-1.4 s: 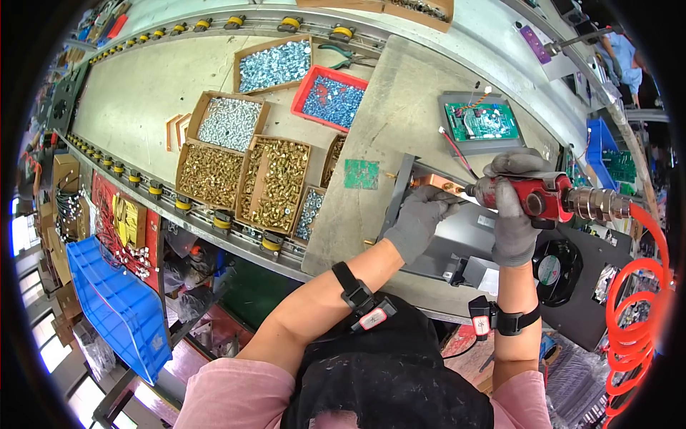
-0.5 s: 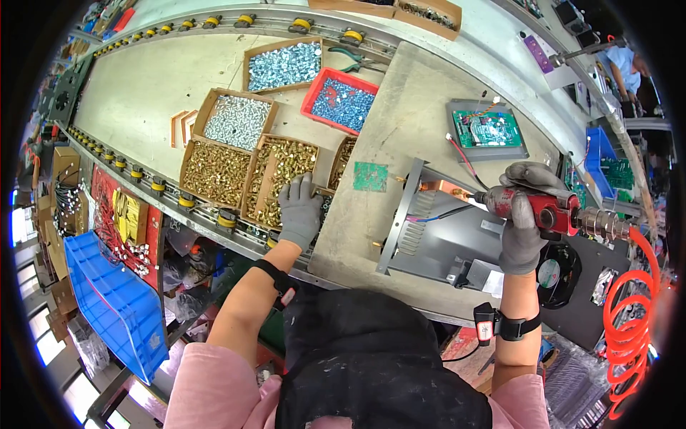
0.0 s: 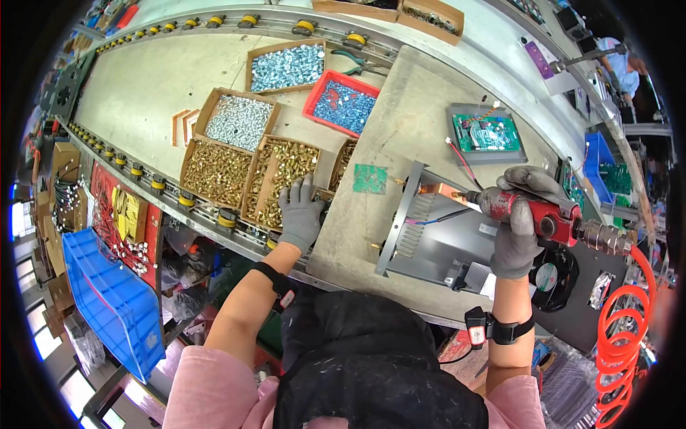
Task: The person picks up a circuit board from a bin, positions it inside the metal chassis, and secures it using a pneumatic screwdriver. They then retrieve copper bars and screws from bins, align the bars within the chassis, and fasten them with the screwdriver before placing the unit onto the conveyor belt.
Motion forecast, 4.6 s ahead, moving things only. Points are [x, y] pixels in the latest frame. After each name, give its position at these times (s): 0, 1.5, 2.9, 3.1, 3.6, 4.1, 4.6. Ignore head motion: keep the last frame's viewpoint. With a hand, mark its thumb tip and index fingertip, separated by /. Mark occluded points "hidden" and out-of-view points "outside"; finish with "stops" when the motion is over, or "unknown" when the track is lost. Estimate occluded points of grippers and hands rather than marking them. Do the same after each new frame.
red pneumatic screwdriver: [539, 217] [528, 205] hidden hidden hidden hidden hidden
grey long-shaft pneumatic screwdriver: [611, 51] [611, 51] [611, 51] [611, 51] [611, 51] hidden [515, 178]
metal chassis with fan: [478, 240] [479, 237] [526, 272] [524, 268] [518, 266] [504, 237] [492, 199]
left hand: [319, 209]/[321, 204] [441, 203]/[450, 201] [412, 218]/[401, 176] [415, 195]/[411, 152] [389, 230]/[380, 192] [373, 220]/[368, 182] [386, 222]/[373, 176]
right hand: [515, 206]/[531, 177] [491, 185]/[506, 172] [457, 359]/[472, 360] [465, 363]/[475, 361] [637, 85]/[639, 81] unknown

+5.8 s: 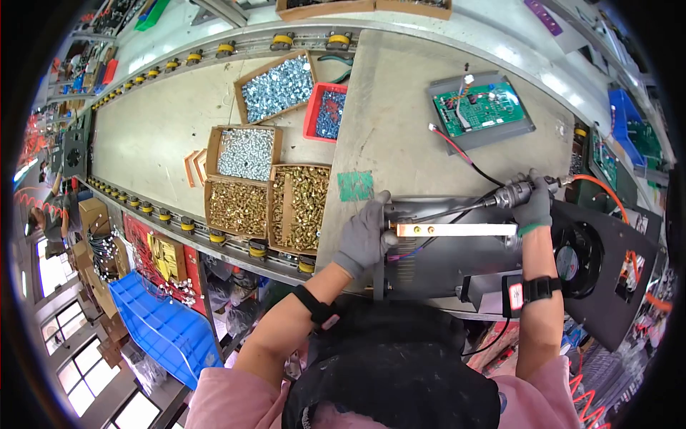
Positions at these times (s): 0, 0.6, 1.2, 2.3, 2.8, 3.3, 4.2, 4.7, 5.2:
metal chassis with fan: [493, 252] [517, 266] [480, 248] [496, 259] [516, 252] [540, 298] [490, 244] [477, 244] [445, 270]
green circuit board on metal plate: [479, 108] [479, 108] [479, 108] [376, 60] [262, 76] [346, 142] [294, 133] stops
left hand: [401, 238]/[382, 194] [382, 213]/[381, 187] [335, 195]/[336, 164] [346, 82]/[346, 90] [246, 118]/[256, 117] [330, 193]/[338, 190] [372, 314]/[370, 302] [369, 303]/[371, 298] [323, 346]/[319, 324]

